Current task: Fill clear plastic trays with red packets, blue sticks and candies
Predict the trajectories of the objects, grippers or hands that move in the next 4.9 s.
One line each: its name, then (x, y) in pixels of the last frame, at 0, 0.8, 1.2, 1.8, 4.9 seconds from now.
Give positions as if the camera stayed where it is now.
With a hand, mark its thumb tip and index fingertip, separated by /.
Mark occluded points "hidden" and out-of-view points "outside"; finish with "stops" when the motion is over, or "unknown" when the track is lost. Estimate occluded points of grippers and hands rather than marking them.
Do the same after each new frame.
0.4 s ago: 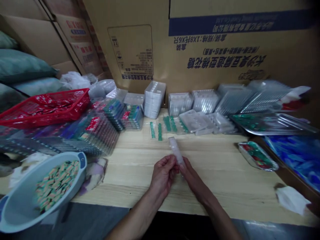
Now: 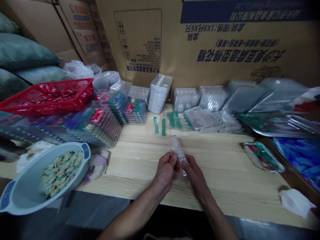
clear plastic tray: hidden hidden hidden (142, 153) (171, 161)
clear plastic tray: (179, 155) (182, 153) (176, 160) (191, 160) (191, 160)
clear plastic tray: hidden hidden (191, 156) (217, 158) (216, 158)
left hand: (179, 152)/(177, 161) (182, 156)/(180, 159) (172, 153)/(168, 157) (144, 163)/(143, 151) (140, 178)/(145, 168)
right hand: (184, 160)/(181, 158) (183, 170)/(182, 156) (195, 164)/(185, 156) (208, 167)/(219, 156) unknown

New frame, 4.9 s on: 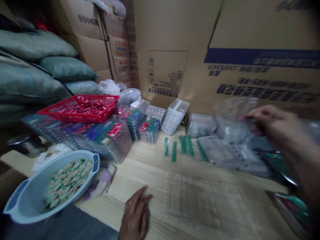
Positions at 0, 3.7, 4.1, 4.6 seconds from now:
red packet: hidden (136, 122) (187, 179) (194, 183)
left hand: (144, 208)/(151, 197) (142, 121)/(140, 118) (186, 167)/(187, 170) (145, 157)/(143, 152)

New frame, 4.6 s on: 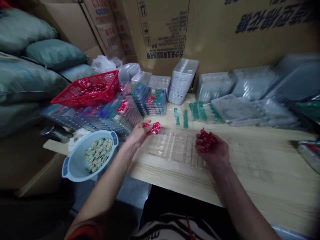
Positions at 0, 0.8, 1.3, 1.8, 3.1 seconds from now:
red packet: (155, 128) (150, 148) (157, 143) stops
red packet: (206, 141) (215, 150) (228, 152) (212, 157) (247, 161)
left hand: (155, 126)/(153, 122) (156, 145)/(160, 138) (185, 138)/(181, 134) (198, 153)/(199, 148) (251, 160)/(258, 151)
right hand: (208, 134)/(203, 131) (217, 145)/(211, 140) (232, 148)/(225, 142) (220, 151)/(210, 147) (280, 155)/(270, 160)

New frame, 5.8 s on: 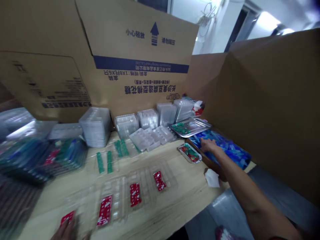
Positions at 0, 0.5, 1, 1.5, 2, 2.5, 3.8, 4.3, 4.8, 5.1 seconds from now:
blue stick: hidden hidden hidden outside (86, 225) (85, 217) stops
blue stick: hidden hidden hidden hidden (127, 190) (116, 203) (115, 197) stops
blue stick: hidden hidden (182, 146) (88, 225) (134, 191) (124, 196) (161, 181) stops
blue stick: hidden hidden hidden hidden hidden hidden hidden hidden (189, 153) (154, 178)

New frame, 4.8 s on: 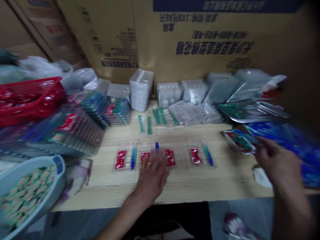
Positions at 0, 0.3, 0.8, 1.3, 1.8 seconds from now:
blue stick: (247, 137) (195, 149) (185, 150) (183, 153) hidden
left hand: (166, 173)/(168, 157) (142, 170)/(139, 155) (156, 175)/(154, 156) (175, 179)/(164, 154) (176, 135)/(172, 124)
right hand: (253, 150)/(249, 141) (207, 158)/(200, 149) (183, 169)/(181, 153) (184, 164)/(185, 148) (183, 163)/(178, 143)

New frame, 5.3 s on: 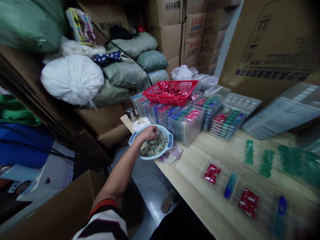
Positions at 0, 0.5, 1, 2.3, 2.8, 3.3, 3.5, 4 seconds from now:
handful of green and beige candies: hidden (153, 141) (141, 131) (236, 170) (238, 171) (238, 166) stops
left hand: (159, 137)/(160, 133) (155, 146)/(156, 137) (148, 133)/(146, 131) (236, 165)/(231, 158) (236, 172)/(240, 170) (234, 164)/(229, 157) (235, 164)/(228, 156) (235, 168)/(234, 161)

